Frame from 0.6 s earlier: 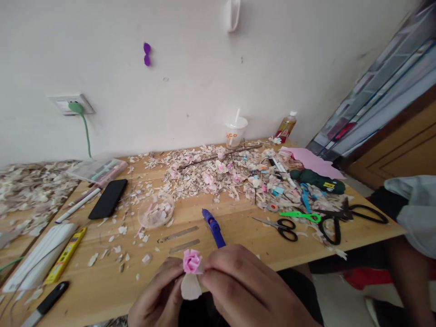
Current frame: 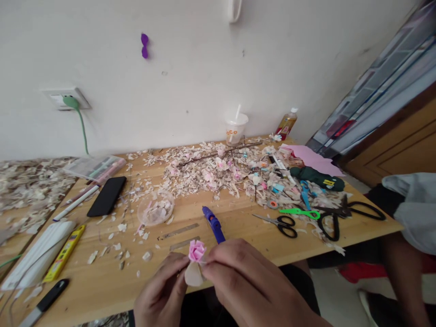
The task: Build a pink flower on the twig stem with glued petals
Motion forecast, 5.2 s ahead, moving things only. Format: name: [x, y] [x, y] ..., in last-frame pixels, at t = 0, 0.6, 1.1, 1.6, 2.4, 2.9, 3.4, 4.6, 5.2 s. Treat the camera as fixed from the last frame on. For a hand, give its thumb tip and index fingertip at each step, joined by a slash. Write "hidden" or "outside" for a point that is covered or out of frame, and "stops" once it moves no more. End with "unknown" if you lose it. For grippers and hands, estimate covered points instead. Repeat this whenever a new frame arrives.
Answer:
pink flower with white petals on twig stem: [196, 258] [183, 259] [142, 252] [124, 259] [127, 261] [136, 258] [137, 254] [175, 308] outside
loose cream-white petal: hidden hidden hidden hidden hidden hidden hidden [218, 257] [225, 294]
left hand: [194, 271]/[188, 263] [180, 274]/[179, 266] [143, 272]/[144, 266] [125, 274]/[130, 270] [127, 275]/[129, 268] [132, 272]/[135, 263] [131, 270]/[134, 261] [155, 289]/[159, 290] [179, 320]/[189, 319]
right hand: [220, 275]/[193, 273] [202, 268]/[189, 269] [178, 222]/[169, 225] [153, 219]/[153, 214] [154, 210]/[162, 204] [158, 208]/[161, 204] unknown

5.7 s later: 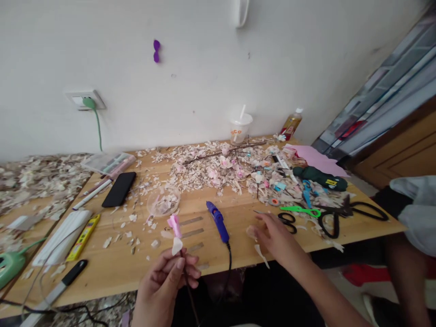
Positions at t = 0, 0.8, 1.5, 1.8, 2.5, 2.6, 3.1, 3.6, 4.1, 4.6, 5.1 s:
pink flower with white petals on twig stem: [176, 235] [202, 247] [203, 251] stops
left hand: [185, 258]/[188, 254] [208, 270]/[207, 263] [200, 269]/[202, 260] [199, 271]/[200, 262] [199, 270]/[201, 261] [199, 268]/[201, 260] [197, 267]/[201, 257] [197, 267]/[201, 259] [196, 267]/[201, 257] [198, 268]/[201, 259] [197, 271]/[200, 260]
right hand: [256, 223]/[256, 219] [225, 266]/[212, 262] [225, 262]/[212, 263] [225, 266]/[212, 264] [224, 267]/[211, 266] [223, 266]/[212, 266] [222, 265]/[208, 259] [224, 260]/[209, 257] [217, 259]/[206, 256] [219, 257]/[208, 256] [219, 255]/[211, 260]

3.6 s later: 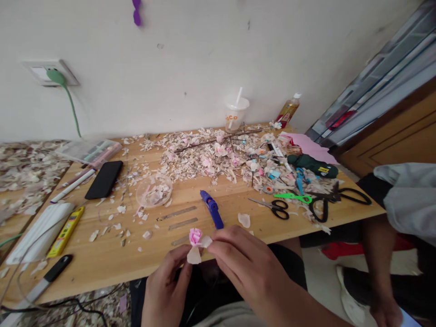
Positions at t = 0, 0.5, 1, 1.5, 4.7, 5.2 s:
pink flower with white petals on twig stem: [196, 243] [195, 245] [196, 244] [197, 246] [198, 226] [197, 239]
left hand: [189, 260]/[194, 251] [188, 259]/[194, 249] [191, 260]/[194, 250] [190, 263]/[193, 251] [185, 248]/[188, 240] [193, 251]/[193, 248]

